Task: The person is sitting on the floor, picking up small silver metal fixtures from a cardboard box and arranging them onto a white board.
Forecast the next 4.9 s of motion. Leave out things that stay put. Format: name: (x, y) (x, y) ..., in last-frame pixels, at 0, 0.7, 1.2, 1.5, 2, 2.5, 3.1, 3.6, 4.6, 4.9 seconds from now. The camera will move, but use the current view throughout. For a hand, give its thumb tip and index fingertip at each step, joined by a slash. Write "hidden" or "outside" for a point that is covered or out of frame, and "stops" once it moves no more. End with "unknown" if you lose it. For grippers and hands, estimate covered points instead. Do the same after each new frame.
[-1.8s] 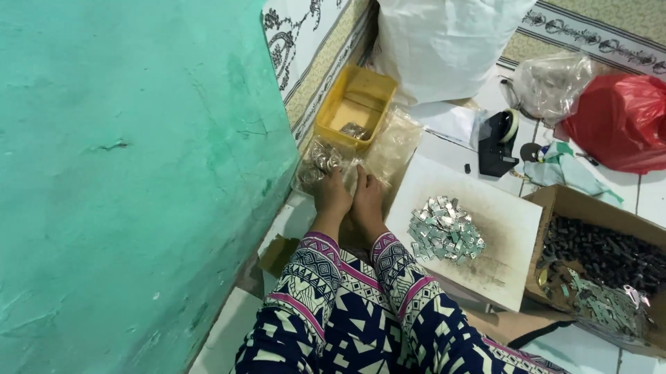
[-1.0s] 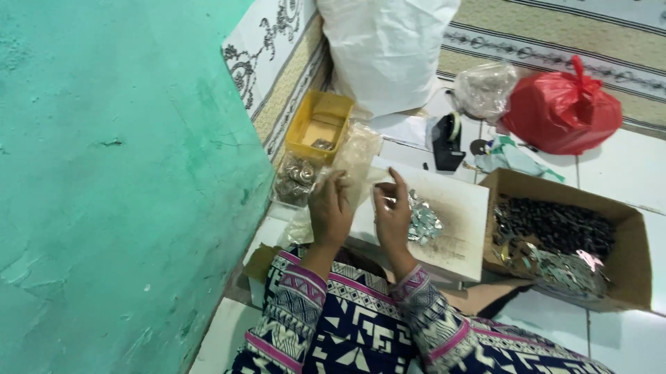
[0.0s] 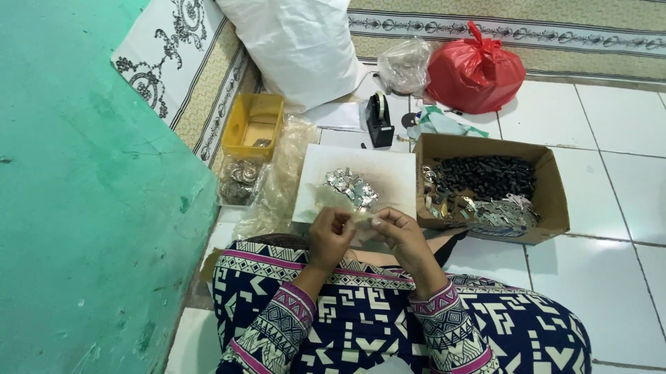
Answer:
small clear plastic bag: (346, 208) (365, 219) (349, 216) (365, 221) (338, 193) (300, 179) (306, 181) (307, 174) (320, 177) (317, 181)
left hand: (352, 220)/(350, 217) (378, 250)/(370, 232) (338, 223)/(333, 212) (353, 240)/(358, 209) (333, 202)/(341, 205) (296, 187)/(294, 169) (328, 199)/(332, 184) (321, 191)/(325, 173) (322, 188)/(310, 170) (321, 187)/(310, 171)
right hand: (371, 222)/(368, 217) (377, 217)/(388, 192) (359, 226)/(364, 198) (371, 233)/(371, 200) (337, 202)/(352, 177) (326, 217)/(334, 185) (335, 202)/(338, 187) (353, 198)/(353, 186) (354, 167)/(355, 156) (321, 179)/(313, 167)

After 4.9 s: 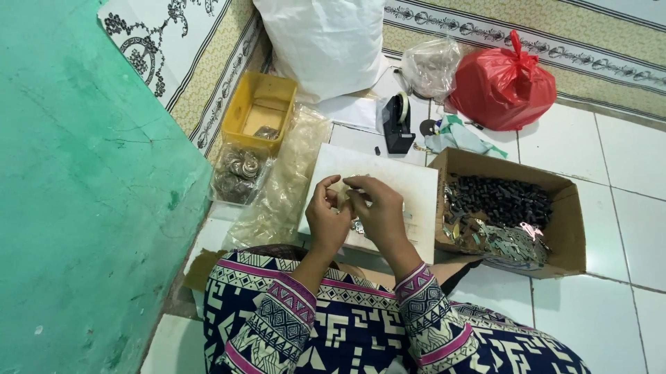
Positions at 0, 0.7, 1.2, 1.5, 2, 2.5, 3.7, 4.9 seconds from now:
small clear plastic bag: (342, 192) (349, 195) stops
bunch of small silver metal fixtures: hidden hidden (385, 211) (388, 211) (381, 193) (358, 198) (364, 198) hidden
left hand: (347, 200)/(337, 180) (341, 202)/(338, 185) (344, 207)/(344, 192) (343, 206)/(344, 189) (350, 207)/(349, 190) (351, 209)/(353, 189) (351, 205)/(350, 189) (341, 204)/(344, 188)
right hand: (351, 193)/(346, 180) (366, 234)/(380, 200) (381, 217)/(382, 205) (389, 215)/(387, 205) (379, 200)/(385, 186) (361, 207)/(355, 193) (364, 203)/(367, 195) (377, 217)/(376, 206)

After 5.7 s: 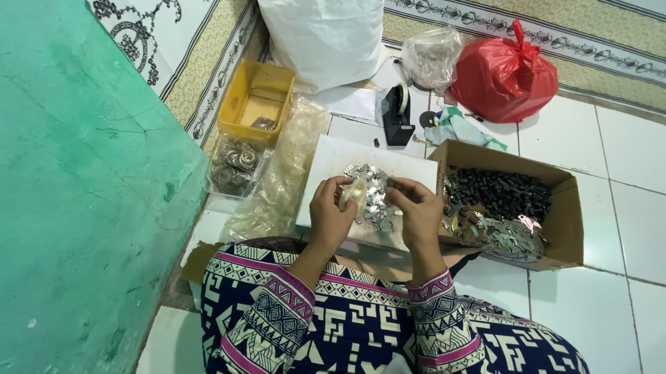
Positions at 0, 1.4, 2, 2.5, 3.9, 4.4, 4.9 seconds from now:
bunch of small silver metal fixtures: hidden hidden hidden (375, 206) (369, 191) (354, 198) hidden
left hand: (348, 203)/(349, 183) (347, 194)/(343, 178) (339, 198)/(338, 180) (345, 203)/(346, 187) (344, 201)/(346, 194) stops
right hand: (383, 191)/(392, 178) (378, 194)/(378, 176) (376, 217)/(390, 196) (371, 214)/(373, 194) (363, 196)/(365, 180) (350, 209)/(352, 199) (363, 210)/(358, 186)

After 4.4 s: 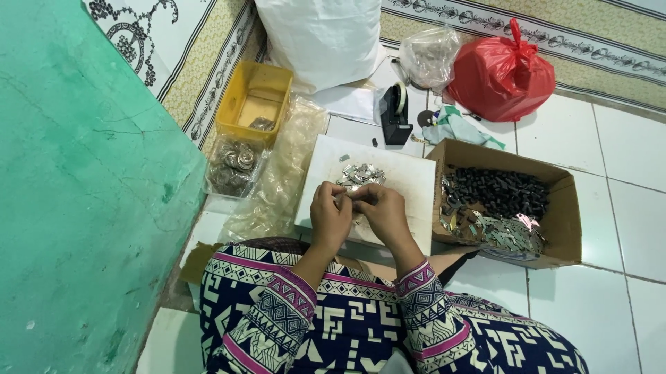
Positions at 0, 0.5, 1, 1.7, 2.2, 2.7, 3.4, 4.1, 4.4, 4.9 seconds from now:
small clear plastic bag: (349, 198) (350, 194) (352, 195) (354, 198) (337, 192) (349, 194) (357, 196) (351, 199) stops
bunch of small silver metal fixtures: hidden hidden hidden hidden hidden (371, 201) (385, 194) (357, 188) (355, 192) hidden
left hand: (342, 198)/(342, 193) (345, 196)/(345, 191) (346, 196)/(345, 189) (346, 201)/(344, 189) (326, 192)/(327, 180) (339, 197)/(338, 187) (347, 196)/(342, 187) stops
right hand: (349, 207)/(351, 196) (362, 207)/(357, 183) (361, 204)/(357, 198) (366, 199)/(375, 178) (374, 194)/(387, 181) (361, 210)/(366, 190) (385, 201)/(387, 188) (356, 195)/(361, 181) (359, 198)/(361, 187) (355, 203)/(351, 192)

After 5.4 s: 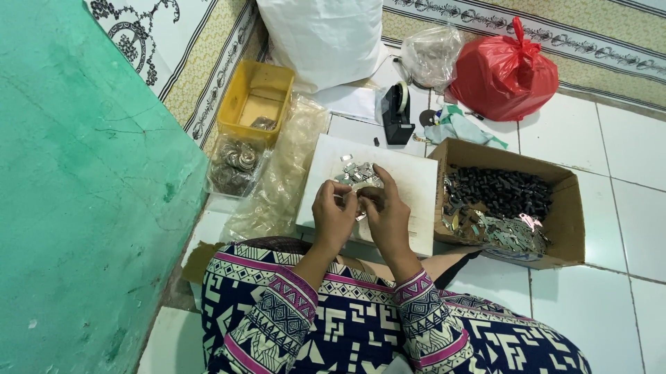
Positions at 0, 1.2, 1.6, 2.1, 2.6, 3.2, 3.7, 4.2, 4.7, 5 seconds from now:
small clear plastic bag: (356, 196) (362, 198) (332, 190) (334, 190) (347, 190) (356, 194) stops
bunch of small silver metal fixtures: hidden hidden hidden hidden (368, 201) (377, 200) (395, 178) (366, 189) (363, 190) hidden
left hand: (350, 195)/(347, 192) (355, 204)/(356, 192) (325, 191)/(321, 178) (326, 189)/(321, 180) (340, 186)/(332, 179) (347, 193)/(343, 190) (349, 193)/(345, 188) (355, 200)/(348, 179) stops
right hand: (363, 199)/(377, 163) (361, 199)/(377, 173) (389, 229)/(395, 202) (361, 206)/(367, 183) (364, 209)/(362, 193) (377, 198)/(378, 191) (396, 184)/(399, 177) (370, 194)/(371, 186) (364, 197)/(365, 180) (368, 199)/(364, 185)

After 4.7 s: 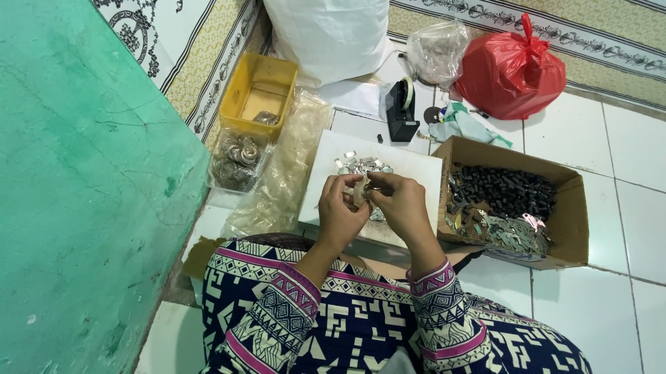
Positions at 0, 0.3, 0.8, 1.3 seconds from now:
left hand: (365, 201)/(359, 179) (360, 201)/(356, 180) (346, 194)/(343, 180) (349, 196)/(347, 180)
right hand: (368, 195)/(369, 178) (373, 197)/(368, 183) (372, 201)/(371, 170) (369, 228)/(375, 186)

